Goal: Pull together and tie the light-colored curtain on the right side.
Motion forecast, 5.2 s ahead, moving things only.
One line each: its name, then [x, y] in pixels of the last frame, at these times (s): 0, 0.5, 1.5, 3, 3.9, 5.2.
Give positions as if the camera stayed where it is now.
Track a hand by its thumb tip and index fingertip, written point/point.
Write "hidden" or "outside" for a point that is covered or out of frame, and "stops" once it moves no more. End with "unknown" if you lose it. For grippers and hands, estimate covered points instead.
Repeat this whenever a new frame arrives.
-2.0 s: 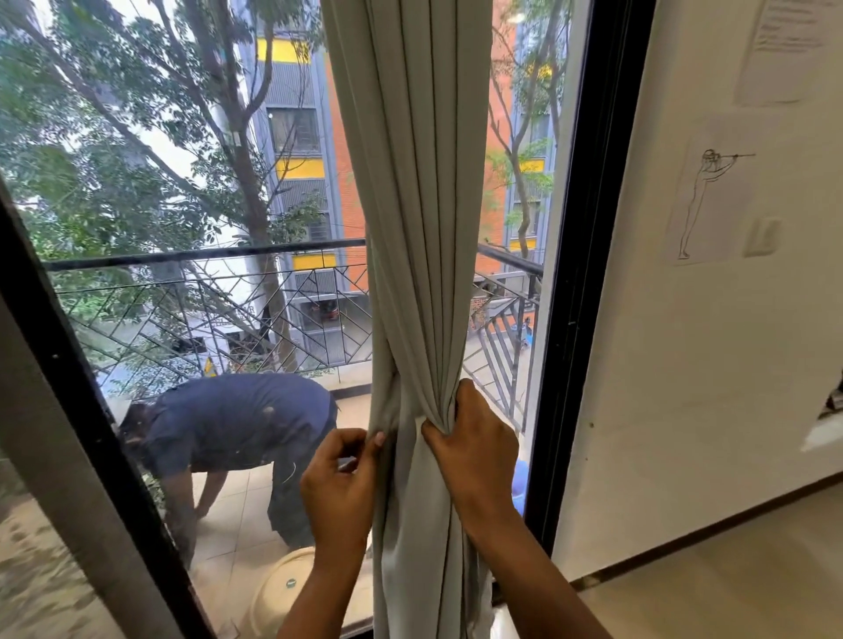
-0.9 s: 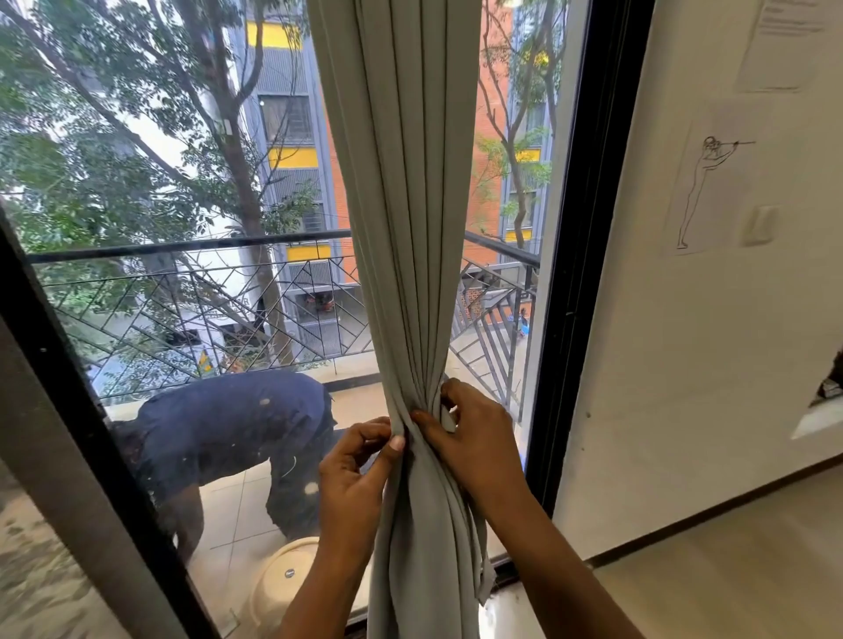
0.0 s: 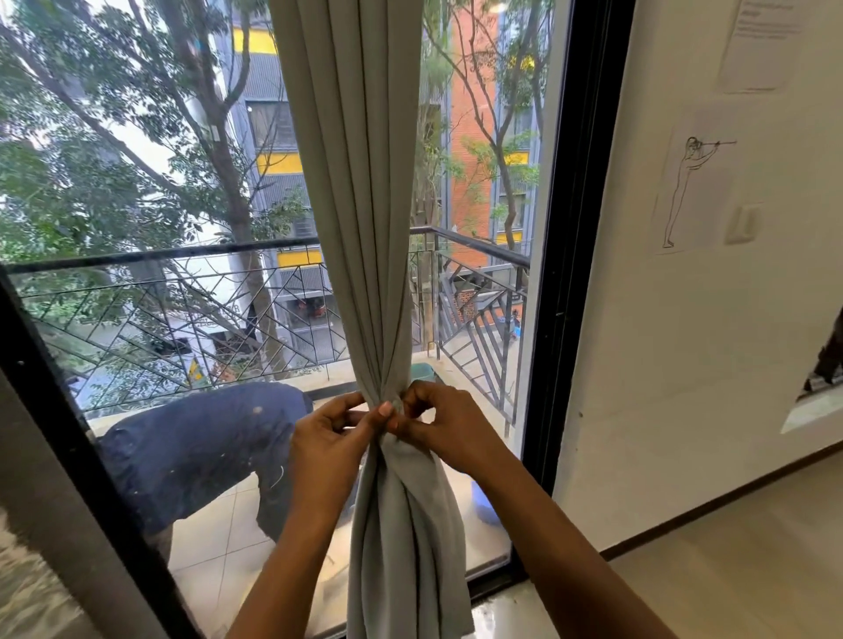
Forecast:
light grey-green curtain: [379, 329] [364, 329] [346, 329] [384, 327] [383, 313] [383, 311]
left hand: [384, 406]/[378, 393] [352, 396]/[357, 405] [346, 394]/[339, 406] [380, 371]/[373, 370] [392, 385]/[393, 392] [370, 366]/[370, 364]
right hand: [385, 422]/[402, 419] [399, 445]/[406, 437] [423, 427]/[436, 426] [378, 384]/[395, 355] [403, 398]/[412, 350] [416, 342]/[408, 332]

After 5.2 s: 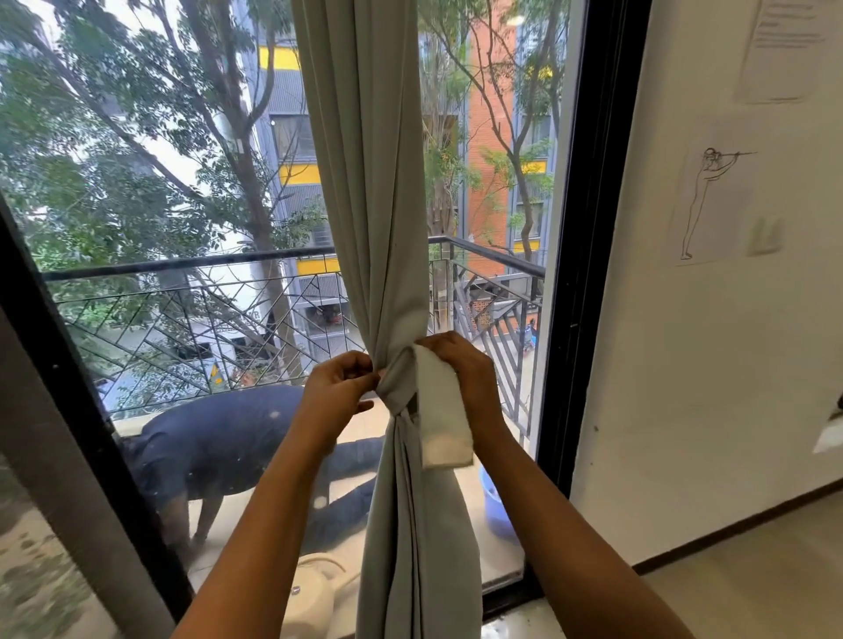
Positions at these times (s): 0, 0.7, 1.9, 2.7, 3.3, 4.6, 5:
light grey-green curtain: [393, 323] [376, 313] [396, 315] [406, 313] [438, 295] [441, 276] [449, 279]
left hand: [379, 376]/[379, 375] [379, 374]/[381, 375] [376, 380]/[366, 377] [376, 357]/[384, 372] [433, 369]/[424, 357] [451, 344]/[453, 327] [473, 346]/[470, 340]
right hand: [424, 353]/[417, 344] [392, 382]/[390, 364] [400, 397]/[414, 370] [402, 386]/[394, 376] [439, 348]/[440, 339] [457, 318]/[453, 306] [461, 327]/[470, 318]

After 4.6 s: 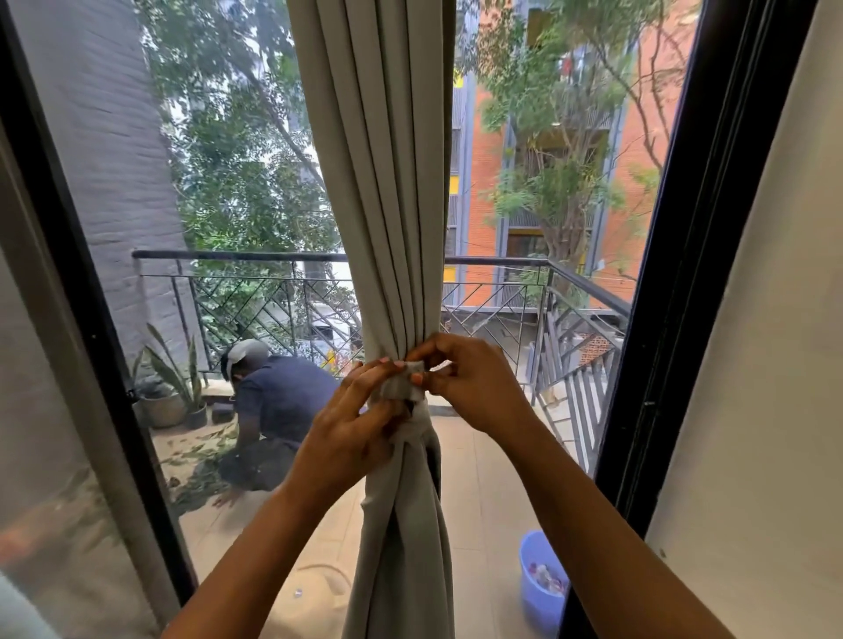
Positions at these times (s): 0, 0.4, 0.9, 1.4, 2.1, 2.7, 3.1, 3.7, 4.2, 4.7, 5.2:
light grey-green curtain: [399, 316] [401, 323] [376, 325] [366, 338] [365, 341] [361, 338] [359, 341] [361, 341] [355, 339] [345, 331] [348, 341]
left hand: [395, 405]/[403, 384] [410, 417]/[414, 407] [360, 421]/[370, 406] [338, 427]/[348, 422] [342, 410]/[338, 406] [337, 405]/[333, 403] [339, 400]/[337, 398] [341, 408]/[356, 397] [320, 410]/[329, 407] [321, 397]/[327, 395] [328, 414]/[331, 400]
right hand: [410, 374]/[406, 357] [407, 388]/[413, 379] [372, 406]/[374, 397] [357, 442]/[365, 425] [351, 470]/[346, 475] [329, 475]/[346, 451] [352, 440]/[348, 430] [356, 431]/[357, 423] [340, 454]/[338, 451] [336, 425]/[339, 444] [310, 469]/[338, 483]

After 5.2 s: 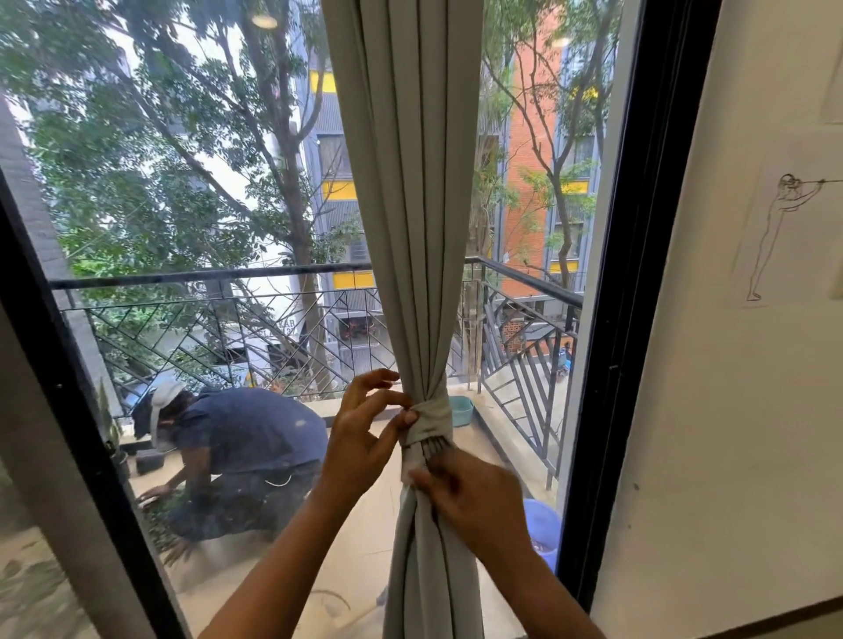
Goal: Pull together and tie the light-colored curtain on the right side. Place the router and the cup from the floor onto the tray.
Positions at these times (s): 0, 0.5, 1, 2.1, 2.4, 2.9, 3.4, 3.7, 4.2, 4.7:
light grey-green curtain: [421, 343] [399, 339] outside stops
left hand: [413, 413]/[413, 399] [404, 418]/[383, 379] [397, 509]/[371, 481] outside outside outside outside outside outside outside
right hand: [419, 462]/[436, 472] [414, 400]/[418, 369] [441, 508]/[445, 467] outside outside outside outside outside outside outside

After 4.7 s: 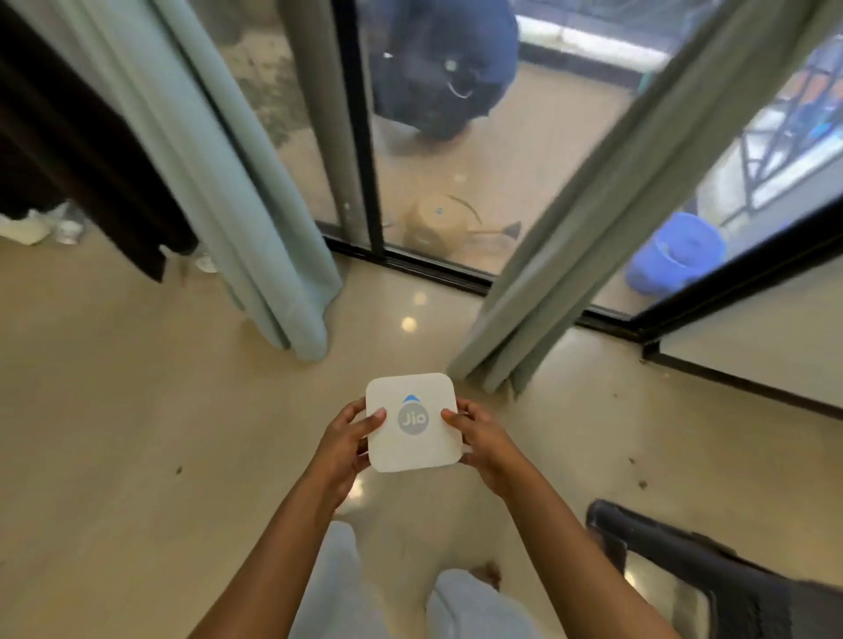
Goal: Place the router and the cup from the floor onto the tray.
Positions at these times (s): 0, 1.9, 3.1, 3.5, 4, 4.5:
white square Jio router: [412, 422] [195, 280] [20, 281] [23, 309] [513, 517] outside
cream mug with red flowers: hidden [227, 259] [68, 262] [46, 366] outside outside
left hand: [385, 413]/[382, 401] [184, 288]/[184, 291] [28, 294]/[44, 292] [50, 298]/[80, 298] [488, 463]/[489, 457] [809, 525]/[788, 488]
right hand: [443, 413]/[443, 403] [255, 281]/[249, 275] [118, 292]/[179, 267] [128, 358]/[223, 346] outside outside

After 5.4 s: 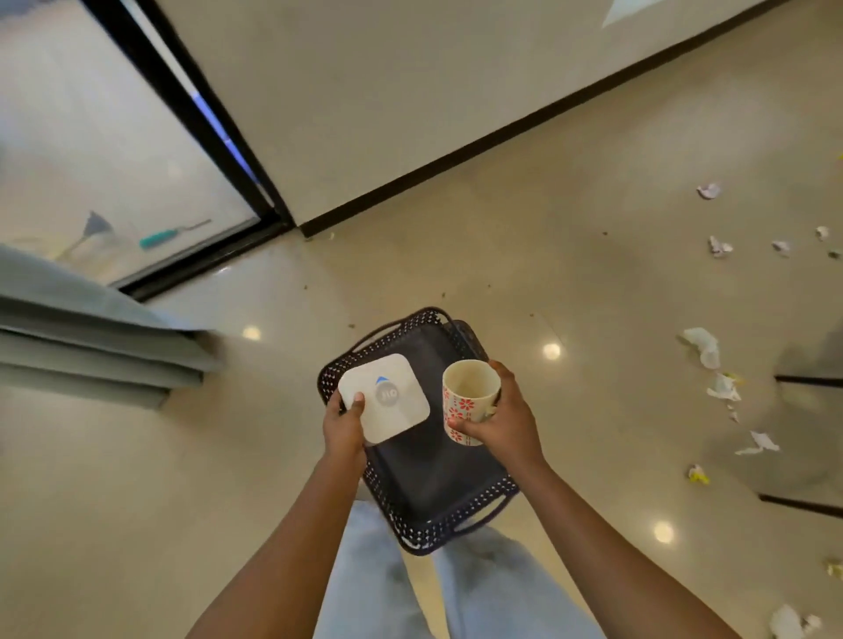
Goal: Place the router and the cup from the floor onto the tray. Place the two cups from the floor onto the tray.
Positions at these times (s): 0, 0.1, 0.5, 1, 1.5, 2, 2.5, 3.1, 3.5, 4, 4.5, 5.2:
white square Jio router: [383, 398] [385, 397] [380, 391] [379, 386] [374, 390] [367, 405] [213, 622] hidden hidden hidden hidden hidden
cream mug with red flowers: [470, 401] [464, 396] [442, 369] [429, 358] [429, 369] [413, 374] [261, 609] hidden hidden hidden hidden hidden
left hand: [362, 396]/[351, 385] [365, 396]/[351, 384] [408, 426]/[382, 367] [395, 420]/[367, 368] [395, 420]/[369, 365] [402, 417]/[367, 363] outside outside outside outside outside outside
right hand: [447, 427]/[487, 365] [444, 422]/[479, 359] [432, 402]/[456, 336] [427, 389]/[441, 329] [444, 392]/[418, 334] [421, 380]/[407, 309] outside outside outside outside outside outside

